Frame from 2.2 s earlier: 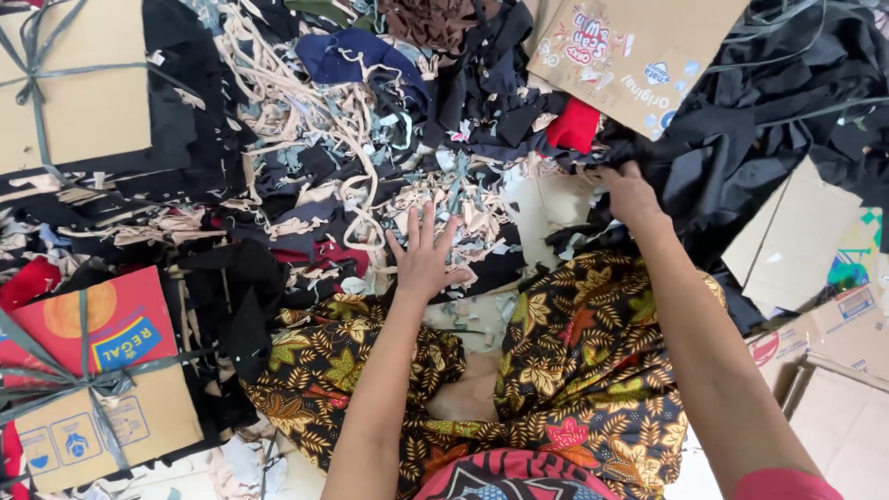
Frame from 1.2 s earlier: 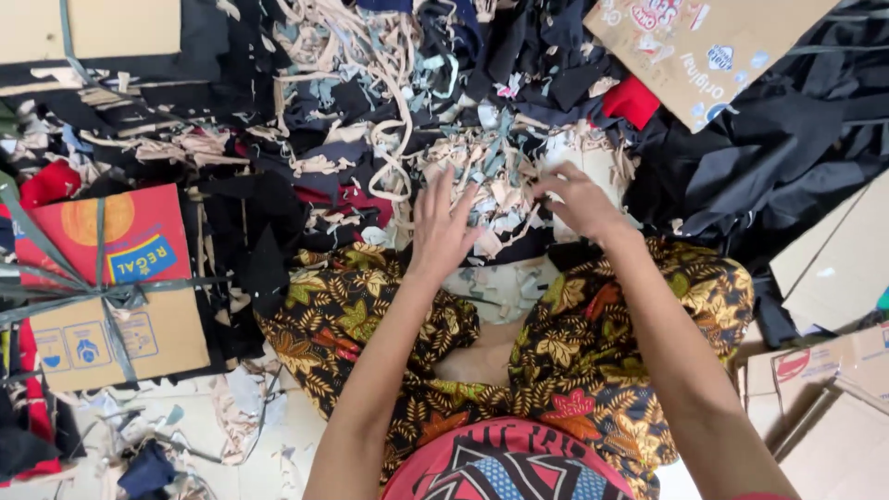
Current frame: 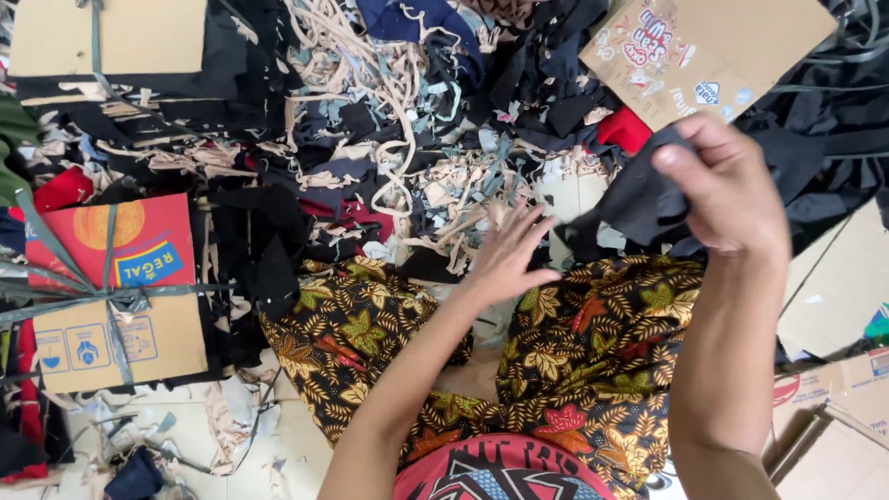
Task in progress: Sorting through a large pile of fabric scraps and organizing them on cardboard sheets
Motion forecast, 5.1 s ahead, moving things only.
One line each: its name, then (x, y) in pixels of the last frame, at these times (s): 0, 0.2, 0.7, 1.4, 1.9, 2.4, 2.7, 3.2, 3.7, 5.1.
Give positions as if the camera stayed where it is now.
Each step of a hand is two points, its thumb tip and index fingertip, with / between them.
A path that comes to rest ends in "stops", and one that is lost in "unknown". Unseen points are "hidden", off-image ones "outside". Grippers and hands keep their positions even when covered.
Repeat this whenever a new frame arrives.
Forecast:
small black fabric scrap: (642, 194) (657, 182) (492, 236) (490, 236) (487, 253) (492, 253) (505, 252) stops
rounded black fabric piece: hidden hidden hidden hidden hidden hidden hidden (775, 175) (684, 140) (440, 188)
curved black fabric piece: hidden hidden hidden hidden hidden hidden hidden (703, 189) (626, 166) (455, 227)
left hand: (562, 279)/(557, 216) (585, 244)/(553, 177) (493, 232)/(481, 221) (476, 239)/(457, 211) (490, 272)/(482, 222) (486, 264)/(485, 221) (659, 240)/(655, 215) (696, 215)/(695, 157) (643, 187)/(629, 166) (448, 222)/(447, 220)
right hand: (657, 152)/(666, 152) (677, 127)/(690, 113) (507, 223)/(515, 211) (526, 234)/(523, 216) (491, 240)/(491, 231) (494, 235)/(485, 217) (705, 204)/(717, 185) (698, 198)/(722, 190) (659, 158)/(665, 143) (466, 161)/(466, 165)

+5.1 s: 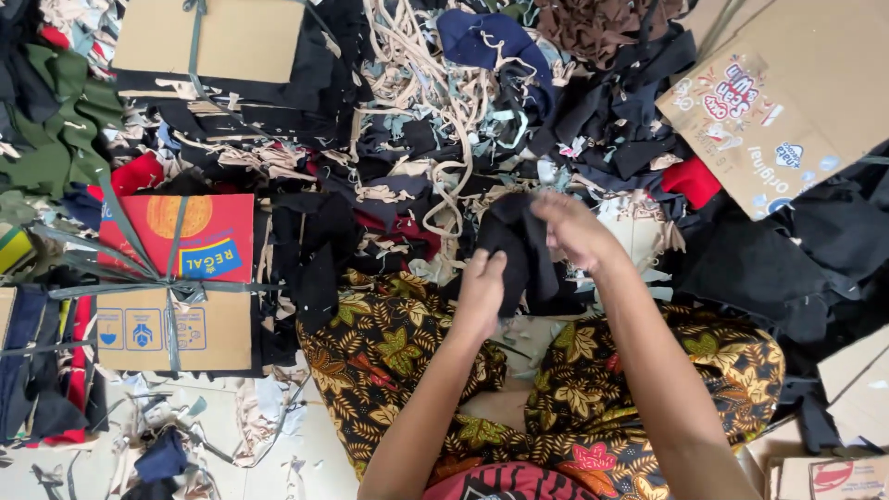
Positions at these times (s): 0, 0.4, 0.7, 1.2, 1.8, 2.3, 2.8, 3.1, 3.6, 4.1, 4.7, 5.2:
rounded black fabric piece: (517, 239) (486, 154) (492, 197) (489, 204) (506, 214) (530, 202) stops
curved black fabric piece: (508, 264) (429, 282) (431, 270) (408, 265) (426, 264) (489, 246) (496, 248) (521, 241) (527, 373) (510, 297) (508, 257) (512, 265)
left hand: (501, 257)/(498, 252) (415, 288)/(405, 270) (416, 268)/(402, 249) (393, 265)/(380, 242) (407, 263)/(400, 234) (449, 257)/(446, 228) (481, 279)/(467, 269) (487, 222)/(468, 173) (511, 374)/(521, 320) (464, 281)/(463, 274) (533, 277)/(533, 235) (730, 325)/(736, 280)
right hand: (532, 202)/(531, 205) (499, 186)/(503, 186) (493, 237)/(489, 217) (532, 201)/(542, 201) (542, 231)/(562, 225) (548, 220)/(529, 229) (508, 226)/(507, 219) (567, 296)/(562, 273) (554, 342)/(551, 335) (562, 288)/(555, 280) (535, 250)/(538, 238) (750, 279)/(769, 265)

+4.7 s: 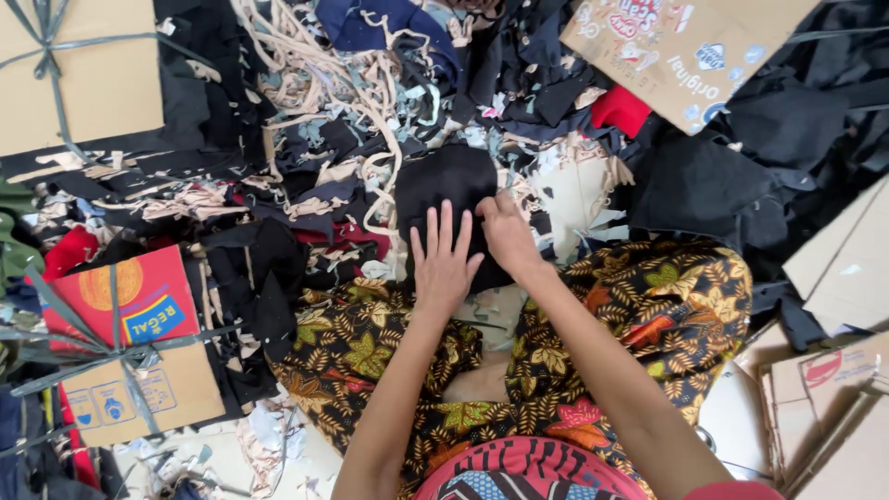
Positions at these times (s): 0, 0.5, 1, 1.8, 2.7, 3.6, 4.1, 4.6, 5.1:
black fabric piece: hidden (702, 184) (754, 210) (556, 306) (557, 362) (471, 232) (492, 226) (482, 253) (500, 208)
left hand: (482, 252)/(468, 211) (683, 252)/(678, 205) (705, 184)/(702, 177) (563, 292)/(549, 258) (473, 337)/(475, 335) (453, 204)/(462, 165) (468, 205)/(484, 171) (474, 257)/(472, 221) (494, 155)/(493, 119)
right hand: (484, 222)/(482, 210) (695, 199)/(709, 181) (689, 214)/(710, 158) (559, 296)/(556, 253) (552, 333)/(540, 317) (544, 243)/(539, 217) (512, 196)/(512, 178) (525, 231)/(515, 216) (530, 208)/(538, 207)

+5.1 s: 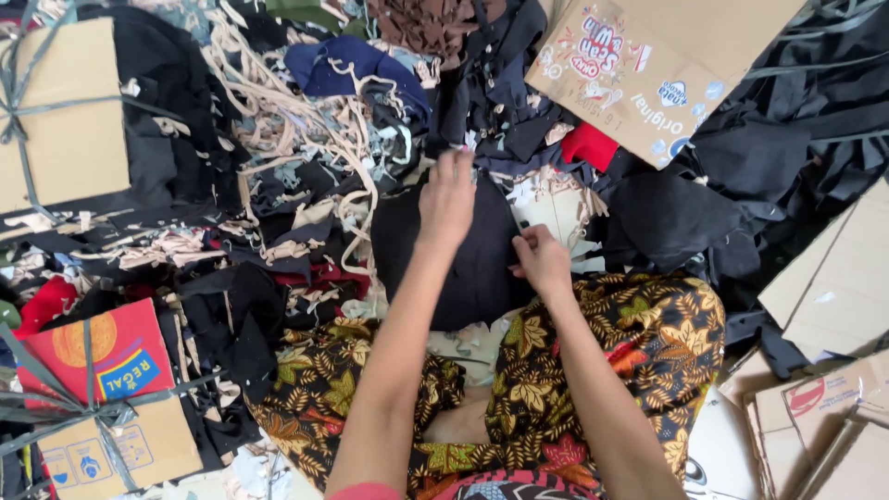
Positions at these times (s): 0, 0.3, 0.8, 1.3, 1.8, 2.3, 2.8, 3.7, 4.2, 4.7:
printed square cardboard sheet: (653, 62) (653, 62) (653, 62) (661, 41) (625, 101) (451, 251) stops
black fabric piece: (479, 243) (458, 244) (448, 248) (448, 248) (448, 248) hidden hidden hidden hidden hidden
left hand: (473, 188)/(470, 154) (502, 241)/(491, 202) (507, 210)/(505, 196) (592, 49)/(561, 8) (486, 88)/(484, 58) (386, 251)/(379, 232) (391, 251)/(377, 230) (458, 273)/(437, 229) (467, 284)/(439, 232) (480, 296)/(443, 233)
right hand: (512, 238)/(521, 236) (513, 239)/(524, 222) (580, 171)/(587, 158) (702, 100)/(741, 90) (723, 127)/(739, 108) (526, 221)/(523, 207) (513, 243)/(515, 218) (474, 270)/(456, 231) (483, 267)/(450, 228) (502, 262)/(484, 232)

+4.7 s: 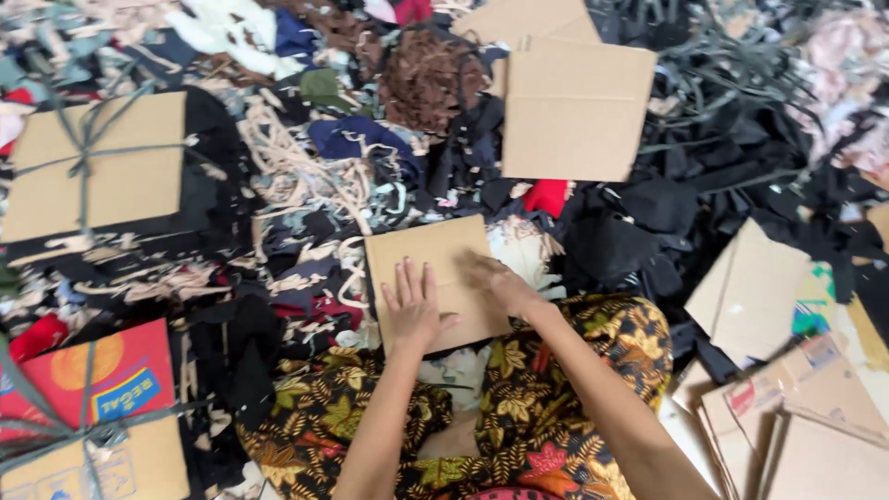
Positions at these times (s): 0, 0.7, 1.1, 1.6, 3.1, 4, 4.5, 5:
leaf-shaped black fabric piece: hidden (523, 265) (441, 298) (421, 303) (399, 253) stops
pointed black fabric piece: hidden (523, 269) (439, 303) (419, 307) (405, 314) (424, 309) (450, 241) (454, 251)
oval black fabric piece: hidden (521, 271) (442, 306) (423, 311) (410, 322) (428, 319) (417, 323) (427, 298)
left hand: (461, 322)/(427, 268) (488, 243)/(534, 245) (435, 289)/(435, 278) (397, 283)/(399, 298) (405, 296)/(398, 299) (421, 295)/(412, 293) (406, 308)/(405, 309) (421, 283)/(424, 282)
right hand: (479, 292)/(461, 267) (530, 303)/(520, 286) (454, 293)/(467, 270) (430, 263)/(425, 257) (420, 296)/(422, 285) (443, 274)/(437, 272) (470, 221)/(464, 219) (473, 248)/(464, 233)

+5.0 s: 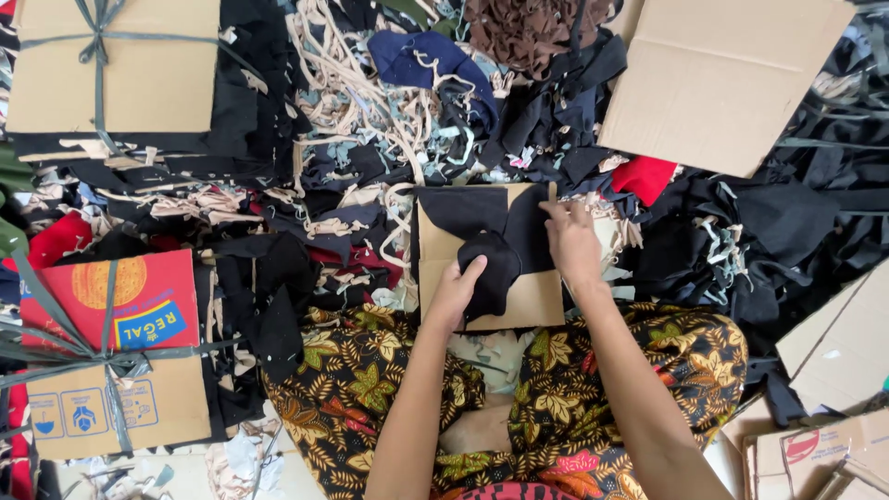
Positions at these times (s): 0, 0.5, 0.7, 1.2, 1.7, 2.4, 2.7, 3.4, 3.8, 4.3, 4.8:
pointed black fabric piece: (531, 226) (530, 229) (535, 227) (518, 274) (472, 236) (455, 248) stops
oval black fabric piece: (488, 272) (487, 274) (485, 273) (433, 310) (404, 317) (423, 307) (426, 314) (481, 294) (506, 329) (497, 275) (468, 296)
left hand: (486, 256)/(486, 252) (481, 257)/(483, 247) (481, 255)/(481, 245) (419, 283)/(421, 278) (382, 286)/(399, 270) (400, 281)/(415, 273) (405, 292)/(414, 285) (483, 278)/(469, 261) (461, 312)/(459, 309) (433, 306)/(478, 315) (448, 308)/(422, 284)
right hand: (549, 224)/(544, 205) (541, 204)/(546, 196) (557, 206)/(557, 195) (542, 247)/(531, 239) (513, 227)/(511, 221) (496, 271)/(495, 271) (511, 276)/(527, 267) (504, 285)/(512, 276) (533, 322)/(520, 319) (515, 297)/(522, 285) (528, 317)/(517, 307)

